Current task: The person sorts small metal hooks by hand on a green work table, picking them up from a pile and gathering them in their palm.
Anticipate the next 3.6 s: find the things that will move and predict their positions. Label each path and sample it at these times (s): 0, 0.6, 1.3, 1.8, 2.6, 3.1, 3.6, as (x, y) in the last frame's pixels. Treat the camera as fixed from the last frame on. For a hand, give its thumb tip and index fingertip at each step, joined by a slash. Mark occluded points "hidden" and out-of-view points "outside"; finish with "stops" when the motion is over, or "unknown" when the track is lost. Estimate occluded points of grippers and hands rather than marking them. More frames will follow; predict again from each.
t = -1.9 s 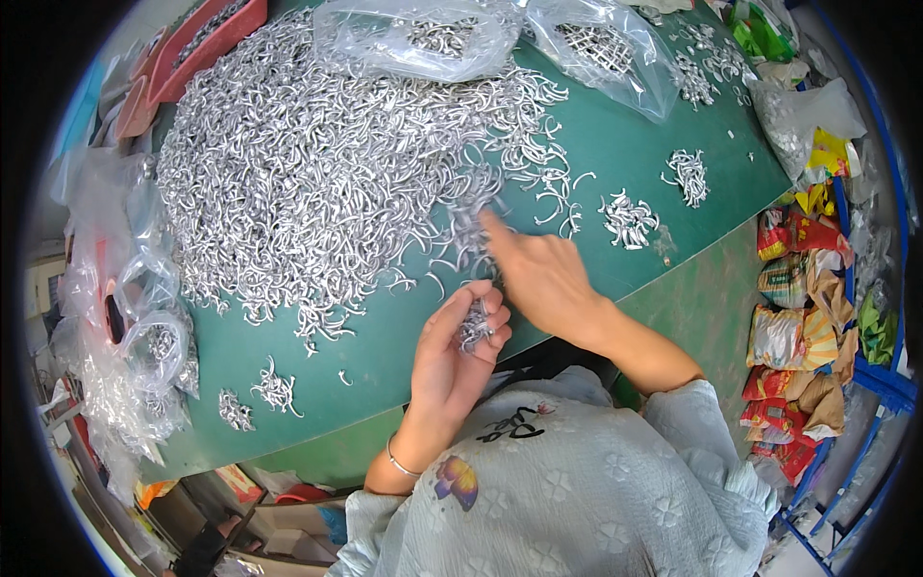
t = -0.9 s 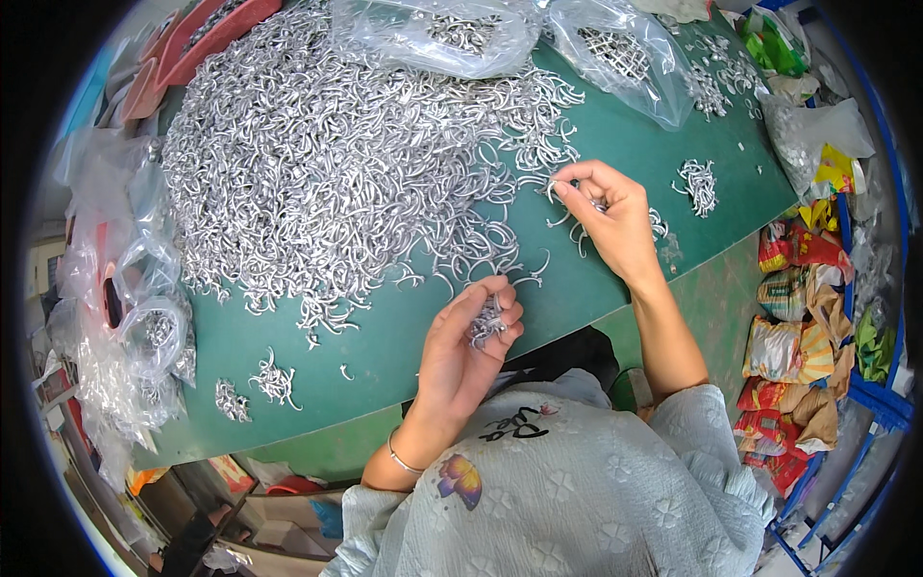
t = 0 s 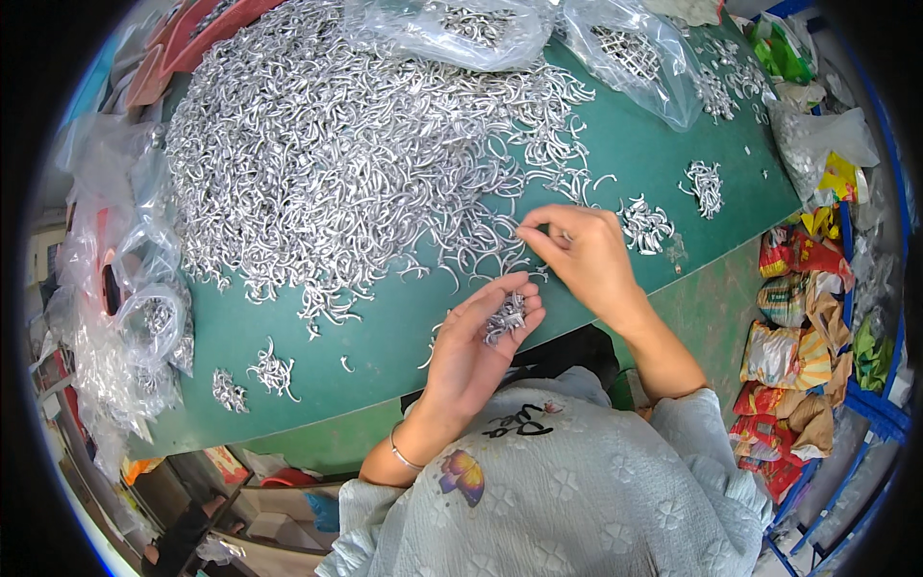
handful of small silver metal hooks: (505, 317) (492, 323) (485, 324) (488, 323) (488, 324) (490, 324) hidden
small bunch of curved silver hooks: (561, 238) (562, 231) (556, 214) (557, 208) hidden hidden (562, 161)
left hand: (492, 294)/(519, 276) (481, 299)/(511, 281) stops
right hand: (527, 232)/(534, 231) (554, 196)/(550, 205) (509, 215)/(508, 209) (559, 184)/(544, 180) (524, 219)/(527, 201) (531, 222)/(527, 211) (528, 157)/(540, 166)

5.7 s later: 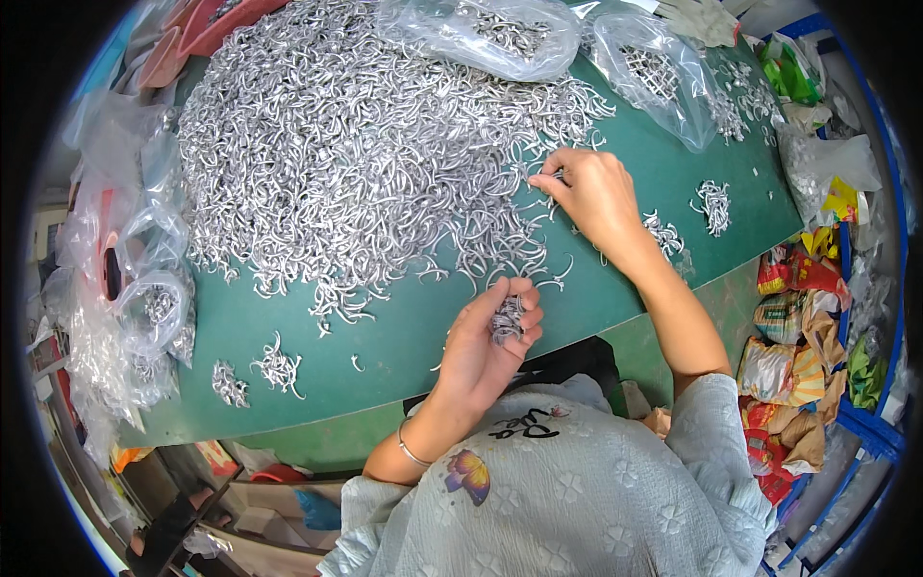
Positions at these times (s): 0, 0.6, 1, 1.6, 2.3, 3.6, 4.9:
handful of small silver metal hooks: (506, 319) (517, 313) (521, 316) (525, 317) (532, 318) hidden (546, 293)
small bunch of curved silver hooks: hidden (622, 183) (593, 161) (590, 173) (599, 164) (608, 144) (574, 234)
left hand: (499, 281)/(521, 288) (500, 279)/(532, 273) (519, 295)/(534, 276) (526, 293)/(544, 275) (533, 295)/(552, 275) unknown
right hand: (543, 176)/(555, 176) (575, 190)/(573, 182) (571, 170)/(579, 159) (565, 177)/(574, 170) (562, 165)/(569, 169) (577, 148)/(577, 153) (593, 200)/(566, 204)

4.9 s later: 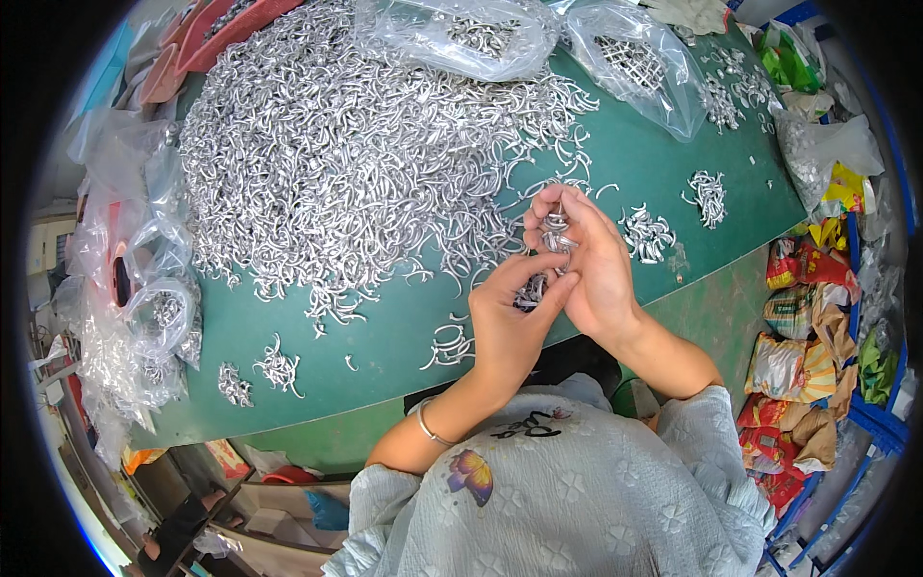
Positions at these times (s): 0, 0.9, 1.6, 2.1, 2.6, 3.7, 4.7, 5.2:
handful of small silver metal hooks: (531, 291) (512, 283) (532, 303) (489, 298) (491, 288) hidden (517, 301) (485, 294)
small bunch of curved silver hooks: (555, 231) (550, 231) (541, 231) (539, 249) (541, 253) (538, 246) (545, 249) (538, 270)
left hand: (564, 276)/(560, 262) (548, 271)/(550, 260) (548, 261)/(565, 254) (499, 255)/(519, 263) (518, 264)/(516, 249) (551, 281)/(551, 262) (540, 277)/(540, 260) (455, 256)/(474, 279)
right hand: (572, 195)/(546, 200) (564, 199)/(541, 202) (548, 214)/(525, 218) (568, 206)/(528, 206) (566, 211)/(519, 211) (559, 224)/(518, 220) (569, 225)/(529, 220) (564, 236)/(532, 234)

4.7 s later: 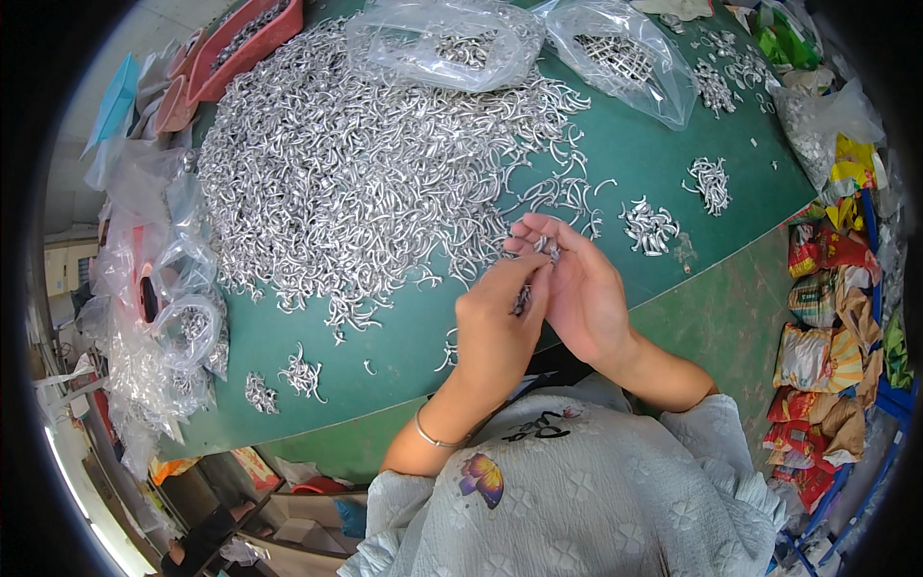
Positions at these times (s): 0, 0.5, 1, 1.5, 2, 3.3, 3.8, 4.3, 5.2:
handful of small silver metal hooks: (521, 300) (485, 294) (473, 307) (480, 315) (471, 318) (486, 320) (490, 320) (513, 303) (507, 313)
small bunch of curved silver hooks: (545, 248) (541, 269) hidden hidden hidden hidden hidden hidden hidden
left hand: (542, 276)/(540, 259) (455, 260)/(474, 280) (445, 255)/(457, 294) (456, 260)/(474, 297) (453, 265)/(468, 297) (473, 272)/(494, 291) (479, 271)/(504, 287) (495, 256)/(523, 264) (505, 269)/(527, 275)
right hand: (567, 223)/(527, 221) (563, 235)/(532, 234) (684, 172)/(669, 189) (607, 204)/(611, 186) (548, 237)/(543, 207) (580, 166)/(570, 181) (574, 183)/(562, 198) (559, 262)/(529, 250) (539, 159)/(538, 143)

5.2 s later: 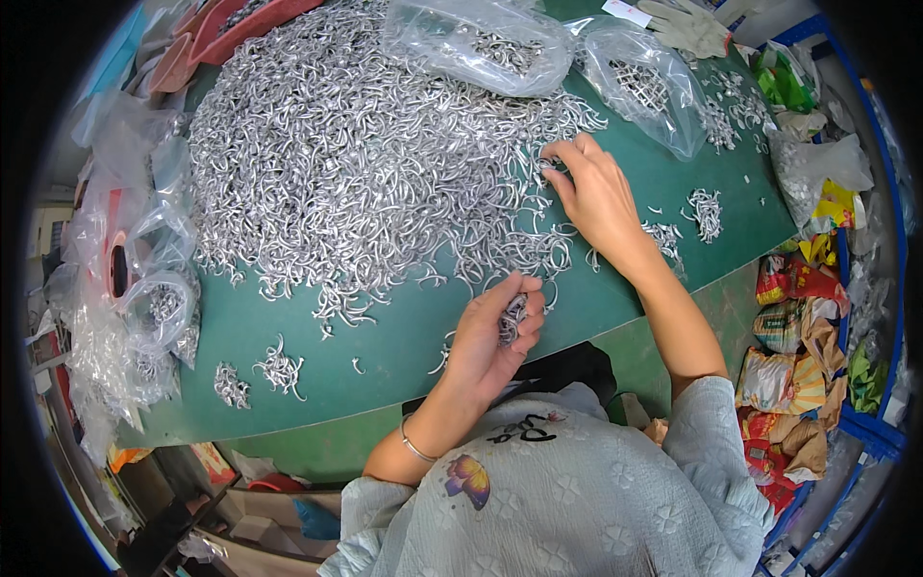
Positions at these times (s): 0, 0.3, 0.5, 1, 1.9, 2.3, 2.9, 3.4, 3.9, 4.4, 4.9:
right hand: (553, 171)/(554, 155) (564, 175)/(576, 174) (570, 186)/(582, 192) (550, 202)/(558, 199) (532, 186)/(532, 176) (541, 190)/(540, 180) (576, 173)/(563, 168) (559, 174)/(570, 170) (557, 257)/(554, 249) (557, 189)/(568, 181) (553, 189)/(555, 180)

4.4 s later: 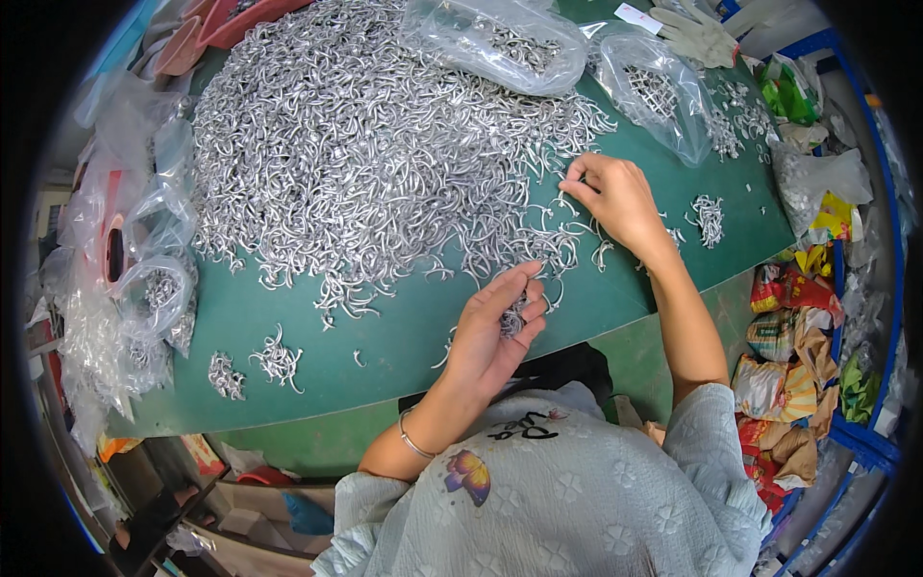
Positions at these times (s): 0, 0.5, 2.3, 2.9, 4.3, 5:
handful of small silver metal hooks: (512, 316) (520, 312) (524, 311) (521, 310) (516, 313) (520, 335)
left hand: (519, 277)/(538, 265) (514, 279)/(540, 268) (527, 284)/(547, 266) (525, 285)/(544, 265) (516, 276)/(537, 268) (524, 294)/(544, 306)
right hand: (566, 187)/(577, 180) (561, 187)/(563, 179) (583, 173)/(590, 166) (608, 149)/(597, 150) (569, 180)/(575, 178) (538, 250)/(540, 221)

